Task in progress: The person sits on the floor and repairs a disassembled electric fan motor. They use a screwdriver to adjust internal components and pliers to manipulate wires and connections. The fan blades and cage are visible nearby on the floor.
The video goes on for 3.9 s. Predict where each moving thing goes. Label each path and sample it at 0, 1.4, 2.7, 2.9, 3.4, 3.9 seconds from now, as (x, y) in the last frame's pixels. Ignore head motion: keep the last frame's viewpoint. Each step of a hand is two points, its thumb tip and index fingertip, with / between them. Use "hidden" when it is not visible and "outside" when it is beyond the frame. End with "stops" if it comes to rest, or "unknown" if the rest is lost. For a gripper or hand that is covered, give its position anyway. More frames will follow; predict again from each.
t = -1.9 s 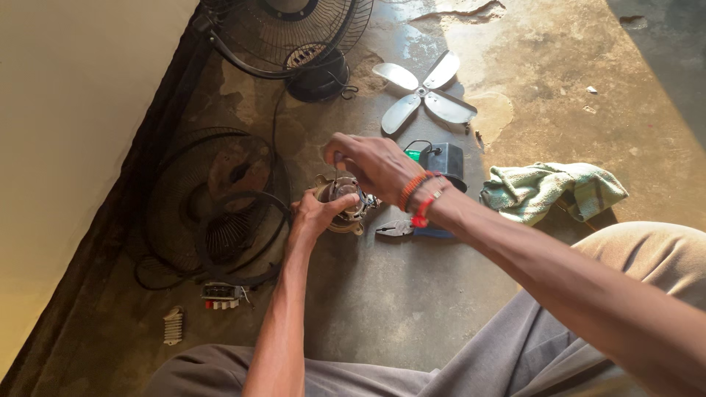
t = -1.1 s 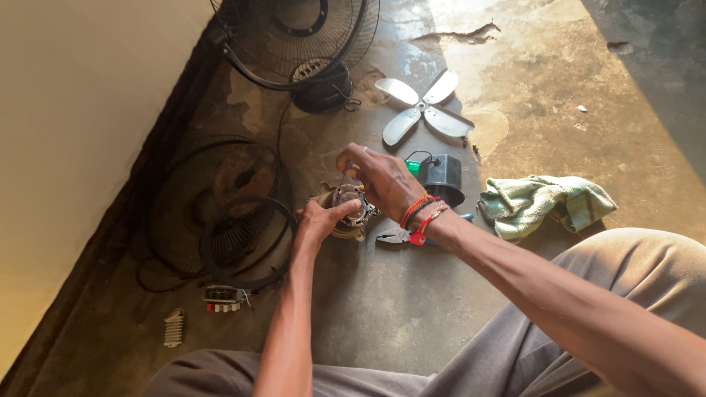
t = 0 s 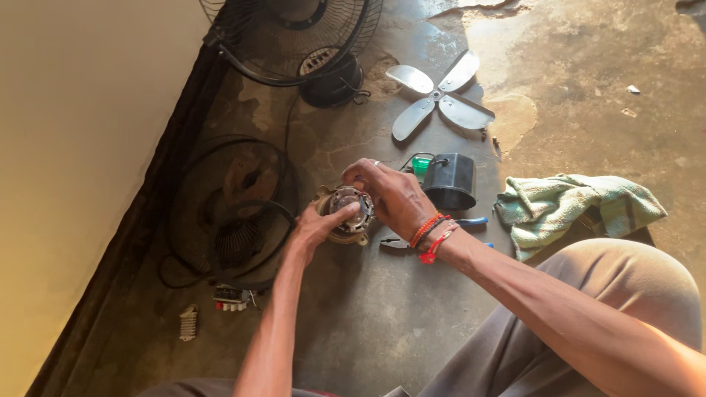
purple-handled screwdriver: (357, 185) (341, 168) (359, 183) (361, 184) (350, 175) (339, 167)
left hand: (356, 209)/(344, 200) (347, 210)/(337, 205) (346, 206)/(332, 197) (333, 196)/(337, 198) (301, 185)/(327, 196) (310, 192)/(323, 199)
right hand: (374, 191)/(353, 174) (360, 175)/(331, 146) (367, 185)/(358, 172) (368, 186)/(357, 172) (380, 202)/(354, 175) (349, 162)/(322, 137)

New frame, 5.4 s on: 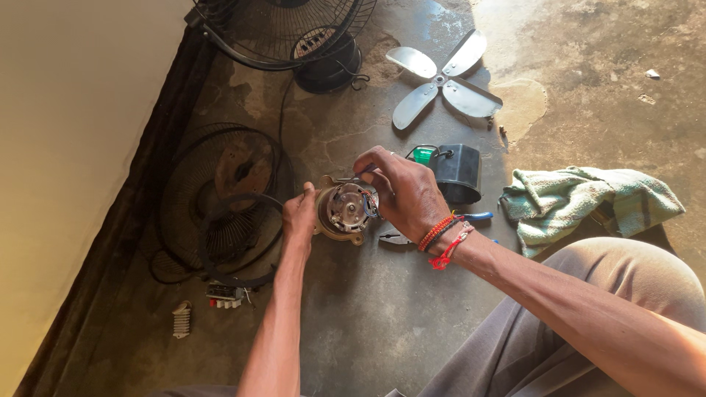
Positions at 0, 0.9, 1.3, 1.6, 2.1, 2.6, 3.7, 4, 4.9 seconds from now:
purple-handled screwdriver: (365, 174) (349, 168) (352, 174) (361, 176) (388, 174) (390, 182) hidden hidden (350, 180)
left hand: (309, 184)/(324, 193) (315, 195)/(315, 197) (315, 191)/(316, 201) (317, 190)/(321, 197) (325, 184)/(328, 193) (315, 205)/(318, 210) (311, 209)/(312, 218) (320, 188)/(337, 194) (322, 198)/(337, 201)
right hand: (367, 178)/(363, 166) (361, 178)/(346, 160) (349, 180)/(350, 167) (364, 181)/(362, 172) (374, 178)/(391, 173) (377, 187)/(386, 178) (331, 176)/(330, 164) (320, 180)/(313, 168) (354, 188)/(347, 176)

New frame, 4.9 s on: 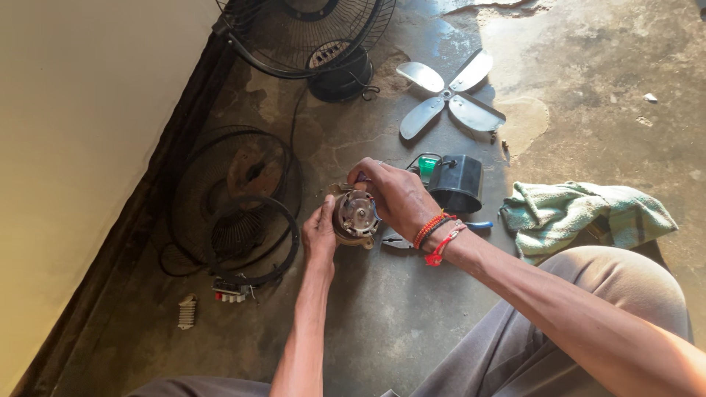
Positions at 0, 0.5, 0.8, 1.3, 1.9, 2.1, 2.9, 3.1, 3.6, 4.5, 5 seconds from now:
purple-handled screwdriver: (360, 181) (374, 171) (377, 169) (381, 168) (381, 169) (379, 169) (374, 175) (375, 175) (384, 171) (362, 133) (381, 174)
right hand: (363, 189)/(357, 177) (367, 179)/(367, 167) (370, 176)/(370, 166) (375, 177)/(372, 167) (377, 177)/(374, 168) (376, 177)/(372, 167) (373, 185)/(370, 171) (369, 184)/(369, 171) (377, 176)/(375, 166) (371, 139)/(363, 130) (414, 175)/(418, 176)

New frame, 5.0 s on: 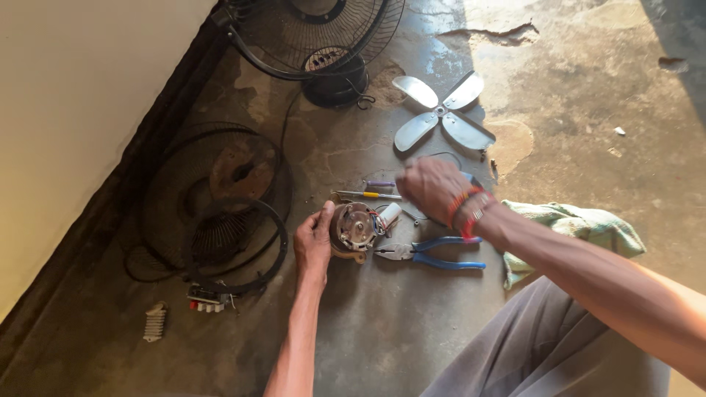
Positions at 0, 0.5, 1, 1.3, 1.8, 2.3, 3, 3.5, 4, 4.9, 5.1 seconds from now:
right hand: (410, 189)/(413, 191) (413, 226)/(425, 225) (422, 221)/(429, 221) (390, 199)/(391, 196) (360, 209)/(356, 198) (360, 199)/(372, 197) (387, 208)/(362, 192) (382, 211)/(366, 212) (385, 202)/(366, 200) (361, 213)/(357, 200) (357, 206)/(365, 197)

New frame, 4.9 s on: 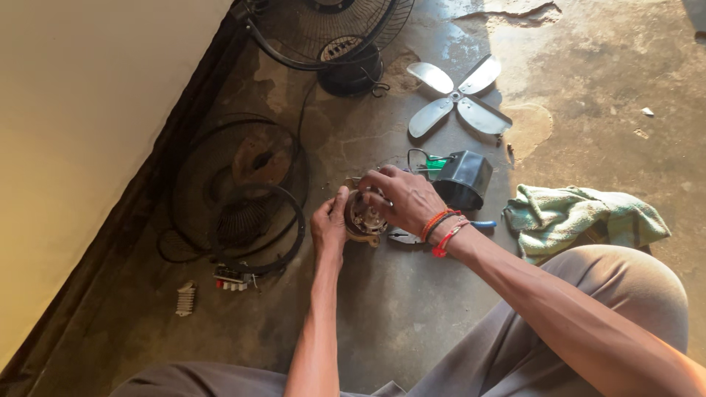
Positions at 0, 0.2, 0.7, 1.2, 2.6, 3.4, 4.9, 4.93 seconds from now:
round metal fan motor: (365, 215) (365, 215) (366, 213) (366, 215) (371, 212) (379, 204) (388, 202) (388, 202)
blue-handled pliers: (425, 238) (425, 238) (425, 238) (425, 238) (425, 238) (437, 219) (401, 188) (401, 189)
left hand: (344, 191)/(351, 198) (345, 190)/(350, 198) (345, 189)/(350, 198) (345, 188)/(349, 197) (346, 189)/(349, 196) (352, 182)/(354, 190) (359, 179)/(362, 187) (360, 179)/(362, 187)
right hand: (369, 200)/(366, 187) (365, 194)/(374, 185) (381, 188)/(372, 184) (369, 195)/(367, 184) (418, 189)/(415, 179) (464, 236)/(463, 232) (426, 201)/(444, 200) (425, 198)/(442, 200)

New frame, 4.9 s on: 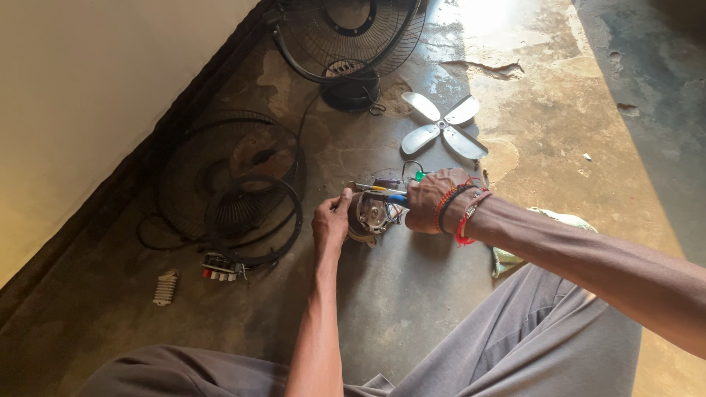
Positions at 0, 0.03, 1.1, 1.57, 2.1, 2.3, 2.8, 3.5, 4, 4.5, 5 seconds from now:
right hand: (421, 210)/(432, 212) (419, 208)/(431, 213) (424, 215)/(434, 216) (415, 214)/(424, 219) (415, 212)/(424, 213) (419, 218)/(427, 222) (419, 213)/(429, 218) (415, 209)/(428, 214) (416, 213)/(420, 222) (408, 208)/(419, 217) (409, 204)/(415, 222)

